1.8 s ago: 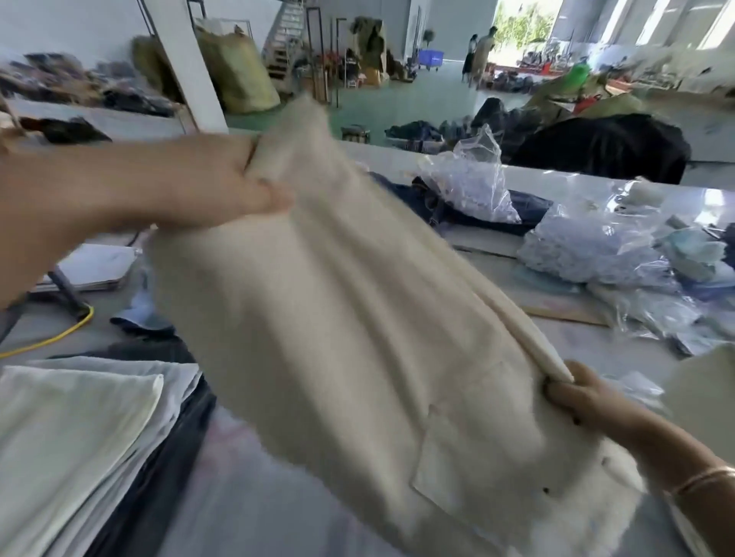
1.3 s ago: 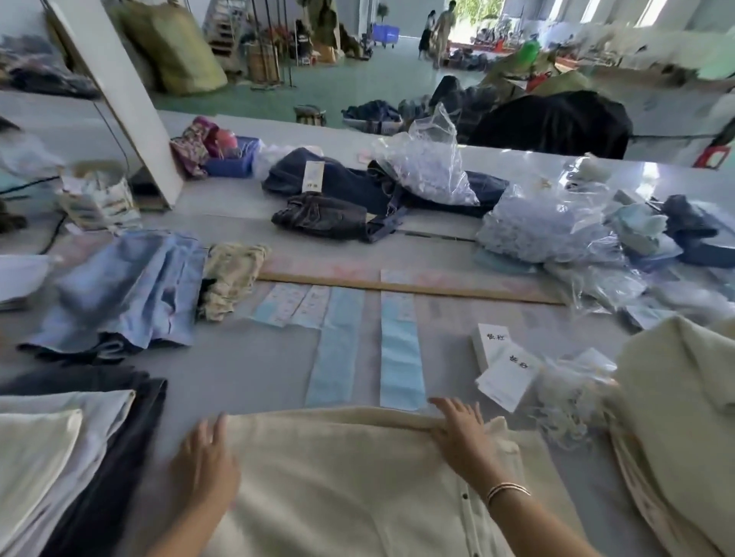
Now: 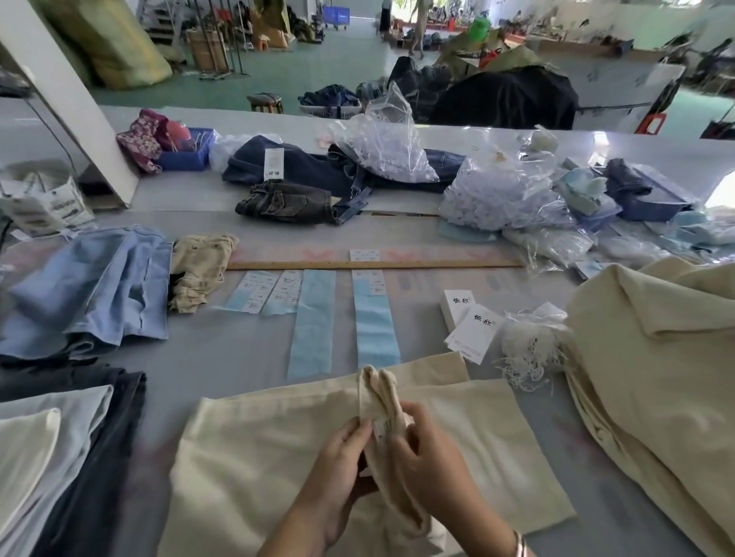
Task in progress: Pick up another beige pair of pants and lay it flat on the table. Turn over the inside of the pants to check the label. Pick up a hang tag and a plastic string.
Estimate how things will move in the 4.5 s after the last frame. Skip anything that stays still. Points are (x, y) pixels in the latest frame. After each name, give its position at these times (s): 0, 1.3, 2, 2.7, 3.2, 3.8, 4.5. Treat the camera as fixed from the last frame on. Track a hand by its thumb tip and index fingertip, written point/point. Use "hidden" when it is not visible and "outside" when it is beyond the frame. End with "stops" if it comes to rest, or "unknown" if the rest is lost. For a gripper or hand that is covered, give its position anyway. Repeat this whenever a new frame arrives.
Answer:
beige pants: (350, 459) (326, 486) (353, 461) (362, 411) stops
white hang tag: (474, 333) (474, 333) (474, 333) (475, 325) (477, 324) (474, 320) (463, 305)
left hand: (375, 421)/(399, 424) (379, 475)/(400, 447) (422, 466)/(421, 435) (412, 515)/(401, 433) (414, 509)/(399, 428) (461, 356)/(458, 320) (426, 285)/(454, 293)
right hand: (387, 432)/(385, 409) (413, 391)/(404, 399) (496, 459)/(486, 455) (460, 349)/(461, 349) (470, 339)/(474, 348) (459, 330)/(478, 335) (457, 286)/(466, 297)

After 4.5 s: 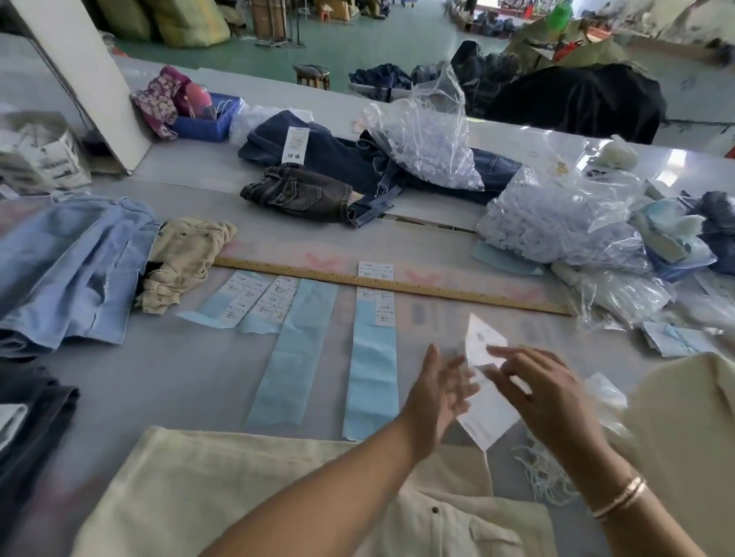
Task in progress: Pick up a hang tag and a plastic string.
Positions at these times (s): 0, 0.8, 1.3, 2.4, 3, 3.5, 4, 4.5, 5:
white hang tag: (486, 385) (238, 352) (231, 350) stops
small white sticker label: hidden hidden hidden hidden hidden hidden (263, 313) (262, 313) (311, 272)
left hand: (439, 345)/(475, 359) (251, 351)/(258, 346) (251, 348)/(257, 347) (251, 348)/(259, 347) (252, 360)/(260, 346) (250, 355)/(259, 344) (250, 347)/(258, 342) stops
right hand: (480, 369)/(491, 381) (269, 314)/(267, 302) (261, 313)/(261, 313) (248, 314)/(252, 318) (256, 306)/(262, 319) (254, 314)/(259, 316) (264, 317)/(260, 312) (264, 316)/(272, 321) (321, 276)/(317, 277)

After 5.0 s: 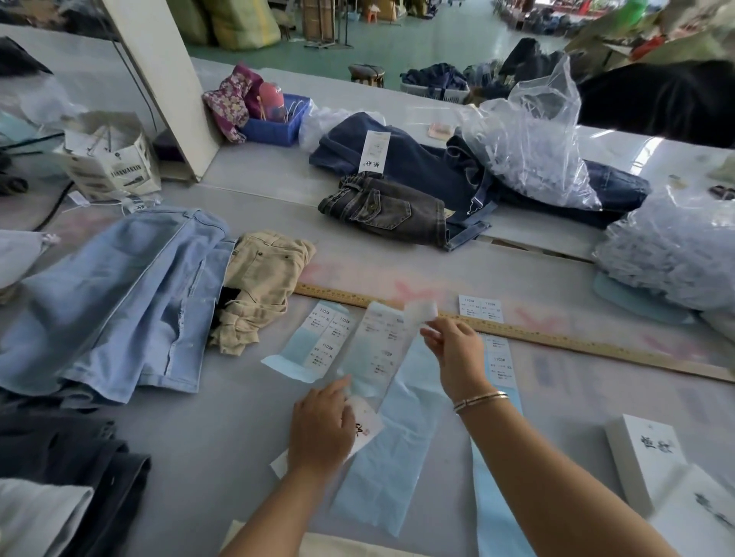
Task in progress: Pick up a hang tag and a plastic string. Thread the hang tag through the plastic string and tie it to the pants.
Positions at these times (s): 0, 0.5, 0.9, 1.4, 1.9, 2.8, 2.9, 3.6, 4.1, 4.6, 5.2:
white hang tag: (345, 436) (363, 477) outside outside outside outside outside outside outside outside outside
blue sticker sheet with white labels: (374, 348) (360, 352) stops
small white sticker label: (423, 317) (414, 483) outside outside outside outside outside outside outside outside outside
left hand: (343, 404)/(350, 398) (357, 427)/(369, 449) outside outside outside outside outside outside outside outside outside
right hand: (434, 323)/(431, 324) (429, 493)/(432, 512) outside outside outside outside outside outside outside outside outside

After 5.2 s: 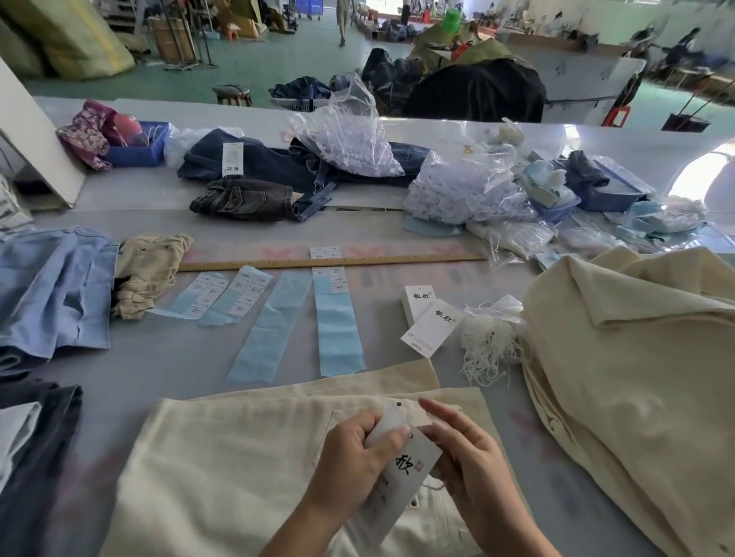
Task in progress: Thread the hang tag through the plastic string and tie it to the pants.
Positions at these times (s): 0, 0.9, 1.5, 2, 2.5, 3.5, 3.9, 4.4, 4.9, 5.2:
white hang tag: (390, 482) (423, 496) (439, 484) (437, 492) (430, 494) (430, 494) (442, 495) (445, 484) (441, 470) (428, 465)
small white sticker label: (382, 494) (418, 508) (425, 501) (430, 496) (426, 497) (424, 495) (440, 505) (444, 495) (441, 476) (427, 472)
thin white plastic string: (434, 480) (435, 447) (452, 448) (455, 447) (452, 447) (451, 444) (452, 432) (452, 422) (445, 410) (444, 405)
left hand: (408, 425)/(399, 438) (420, 445)/(421, 431) (448, 452)/(445, 452) (451, 451)/(445, 451) (444, 450)/(441, 453) (434, 440)/(435, 446) (445, 425)/(447, 426) (442, 403)/(435, 400) (437, 413)/(443, 408) (433, 407)/(442, 398)
right hand: (425, 426)/(412, 408) (426, 455)/(436, 446) (445, 454)/(445, 440) (450, 458)/(455, 432) (447, 456)/(452, 431) (456, 462)/(453, 438) (445, 433)/(441, 433) (448, 422)/(451, 441) (440, 410)/(437, 410) (438, 408)/(431, 410)

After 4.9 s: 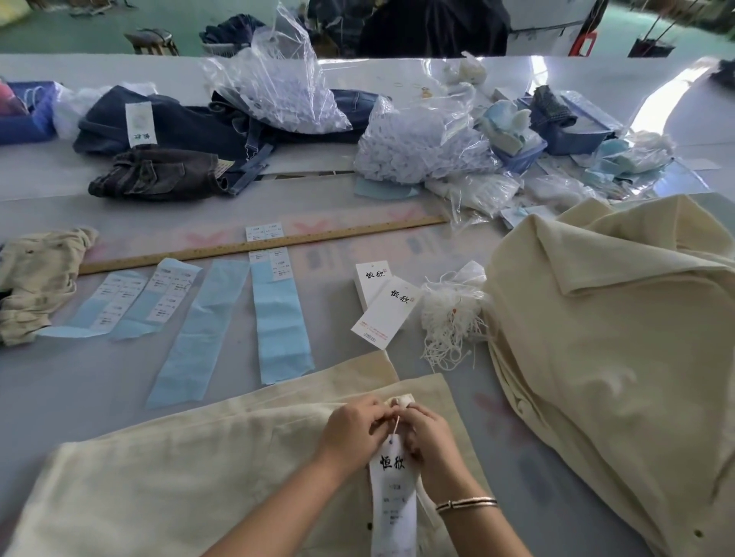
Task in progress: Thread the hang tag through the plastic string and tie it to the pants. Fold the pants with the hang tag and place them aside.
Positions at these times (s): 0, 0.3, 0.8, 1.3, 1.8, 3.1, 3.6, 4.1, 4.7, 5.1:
beige pants: (264, 477) (264, 477) (264, 477) (264, 477) (264, 477) (257, 499) hidden hidden hidden hidden
white hang tag: (394, 494) (378, 492) (386, 480) (390, 489) (389, 492) (369, 497) hidden hidden hidden hidden
small white sticker label: (394, 502) (377, 502) (386, 481) (390, 489) (389, 489) (370, 501) hidden hidden hidden hidden
thin white plastic string: (396, 423) (393, 418) (391, 407) (417, 404) (404, 407) (364, 434) hidden hidden hidden hidden
left hand: (392, 416)/(400, 409) (388, 411)/(396, 401) (381, 393)/(385, 397) (414, 404)/(415, 407) (411, 403)/(411, 403) outside unknown
right hand: (395, 415)/(390, 418) (392, 413)/(384, 419) (425, 425)/(415, 405) (422, 405)/(427, 355) (409, 396)/(424, 350) (171, 537)/(126, 527) unknown

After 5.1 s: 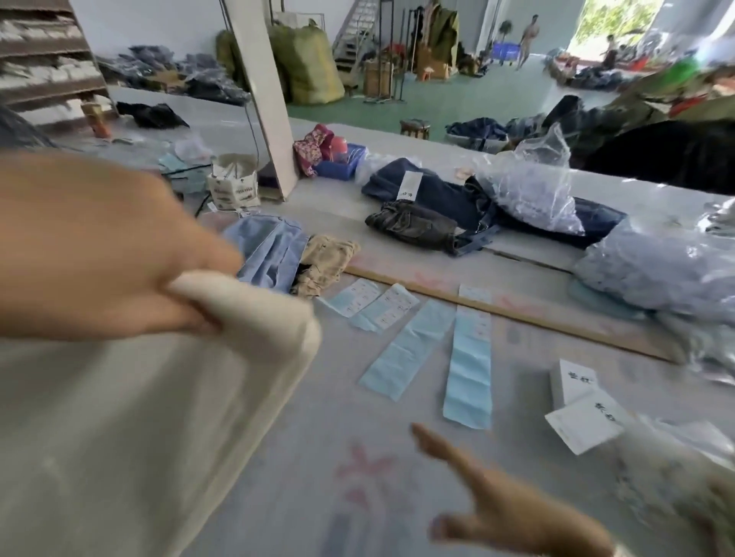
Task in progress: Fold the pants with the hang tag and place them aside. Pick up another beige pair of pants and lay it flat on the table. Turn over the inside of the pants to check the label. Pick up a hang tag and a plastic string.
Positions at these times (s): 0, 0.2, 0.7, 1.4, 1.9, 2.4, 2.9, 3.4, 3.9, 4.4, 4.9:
beige pants: hidden hidden (435, 474) (419, 506) (433, 507) (425, 529) (425, 533) (417, 538) (412, 538) (420, 517) (425, 507)

